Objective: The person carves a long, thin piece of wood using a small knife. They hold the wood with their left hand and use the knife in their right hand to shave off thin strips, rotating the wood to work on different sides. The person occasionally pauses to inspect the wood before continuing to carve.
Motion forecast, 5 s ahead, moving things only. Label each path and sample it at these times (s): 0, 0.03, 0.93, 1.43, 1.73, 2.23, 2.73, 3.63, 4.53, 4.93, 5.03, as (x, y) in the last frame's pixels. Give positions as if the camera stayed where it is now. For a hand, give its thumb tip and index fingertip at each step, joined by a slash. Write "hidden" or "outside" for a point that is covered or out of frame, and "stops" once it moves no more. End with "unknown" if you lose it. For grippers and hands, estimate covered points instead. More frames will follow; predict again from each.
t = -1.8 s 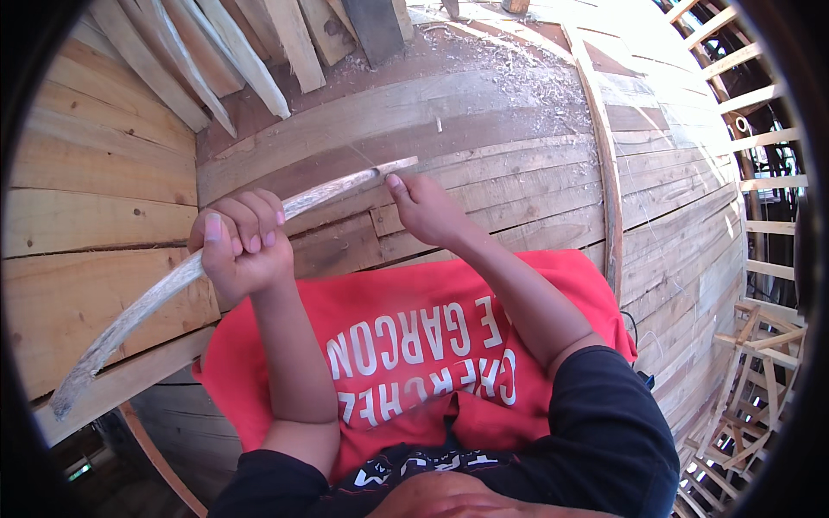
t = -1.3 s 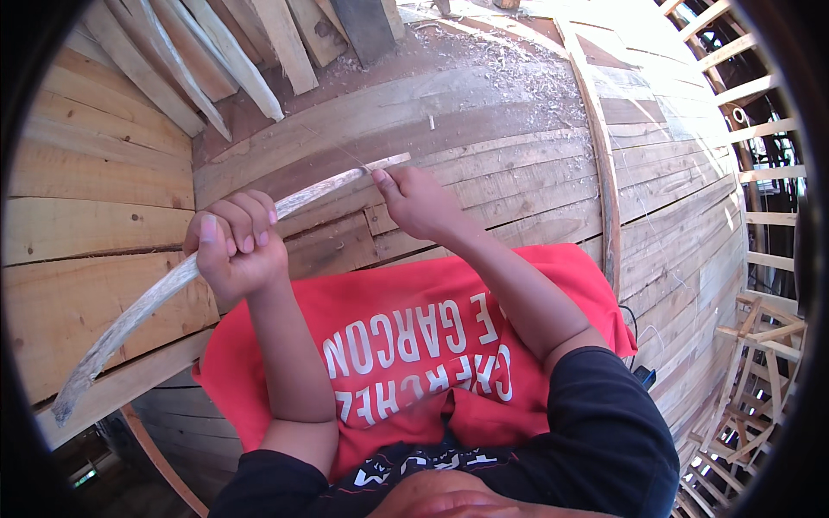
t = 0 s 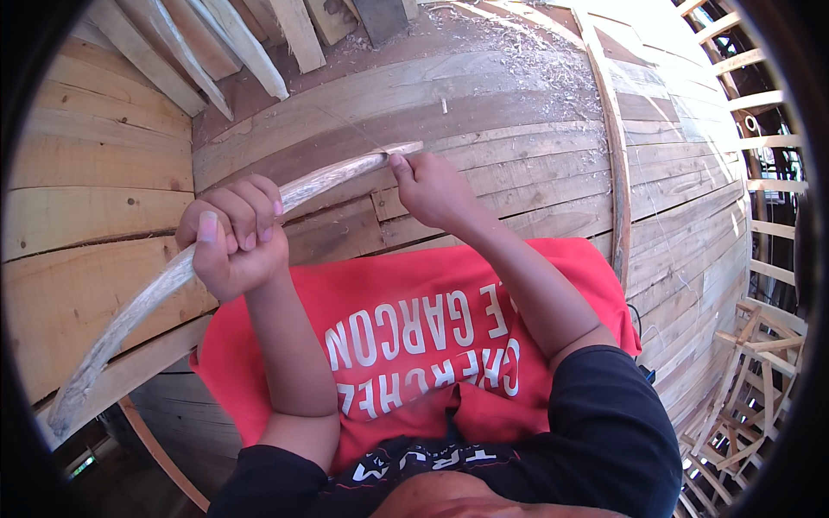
long curved pale wood piece: (291, 194) (286, 200) (277, 198) (286, 196) (277, 196) (282, 196) (281, 197) (265, 195) (283, 197) stops
small thin-bladed knife: (383, 153) (392, 154) (376, 149) (400, 154) (399, 146) (397, 153) (400, 155) (374, 152) (401, 153) (381, 151) (395, 154)
left hand: (207, 229)/(224, 253) (203, 228)/(220, 251) (193, 218)/(213, 244) (202, 227)/(218, 251) (200, 224)/(217, 248) (196, 222)/(214, 246) (198, 222)/(215, 246) (185, 214)/(205, 240) (199, 224)/(215, 246) stops

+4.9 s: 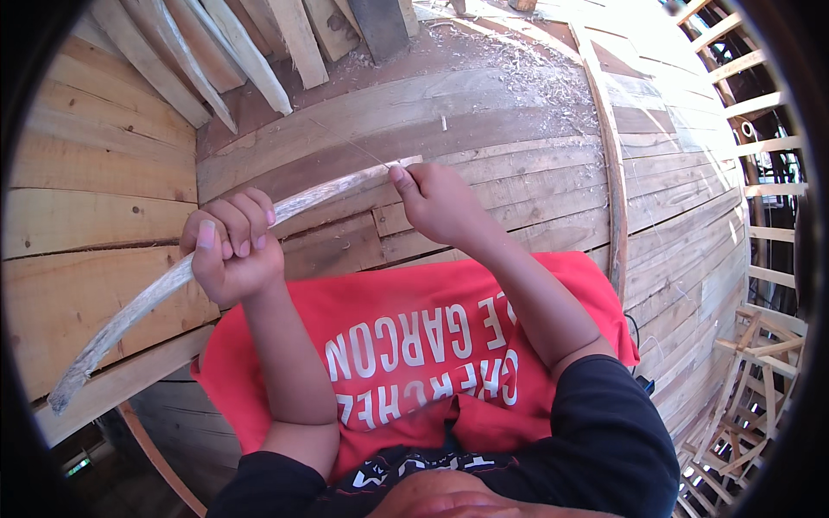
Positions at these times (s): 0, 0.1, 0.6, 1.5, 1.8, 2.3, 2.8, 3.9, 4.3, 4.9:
small thin-bladed knife: (385, 166) (399, 168) (396, 170) (390, 171) (385, 170) (385, 167) (386, 160) (403, 163) (389, 163) (403, 164)

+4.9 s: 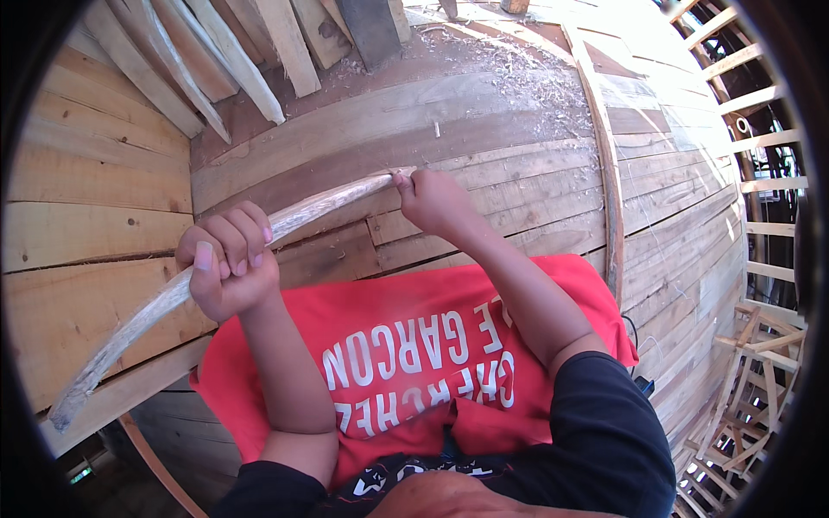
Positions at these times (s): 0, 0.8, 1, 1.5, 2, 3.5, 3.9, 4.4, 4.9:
long curved pale wood piece: (281, 223) (269, 224) (270, 225) (265, 224) (271, 224) (285, 205) (283, 210) (279, 211) (273, 210)
small thin-bladed knife: (392, 174) (373, 173) (385, 175) (370, 179) (372, 176) (371, 159) (379, 156) (401, 156) (383, 159)
left hand: (199, 251)/(216, 271) (192, 245)/(212, 271) (191, 242)/(211, 268) (186, 245)/(205, 269) (192, 249)/(209, 272) (204, 242)/(232, 252) (213, 240)/(229, 269) (200, 223)/(216, 259) (202, 215)/(214, 248)
right hand: (390, 176)/(411, 201) (393, 173)/(411, 201) (397, 177)/(417, 204) (391, 178)/(410, 201) (394, 172)/(413, 193) (389, 168)/(407, 192) (387, 171)/(401, 194) (400, 171)/(411, 184) (390, 162)/(402, 180)

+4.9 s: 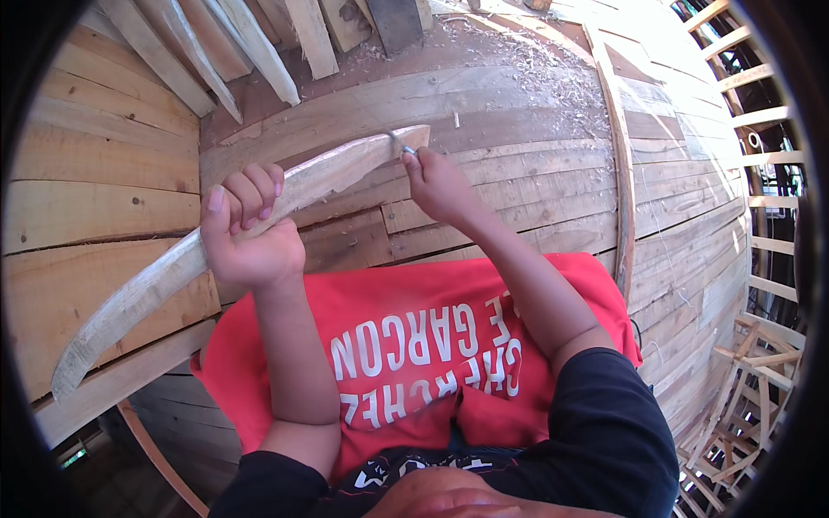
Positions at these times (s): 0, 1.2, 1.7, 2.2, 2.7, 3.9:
long curved pale wood piece: (293, 190) (324, 191) (327, 189) (316, 192) (325, 189) (264, 237)
small thin-bladed knife: (403, 146) (402, 141) (399, 146) (398, 151) (430, 143) (451, 146)
left hand: (216, 192)/(227, 228) (261, 215)/(264, 241) (266, 229)/(263, 247) (248, 236)/(249, 249) (259, 246)/(257, 256) (302, 244)/(303, 248)
right hand: (410, 149)/(421, 169) (427, 142)/(435, 166) (421, 144)/(437, 175) (413, 155)/(426, 183) (430, 149)/(441, 176) (454, 152)/(464, 170)

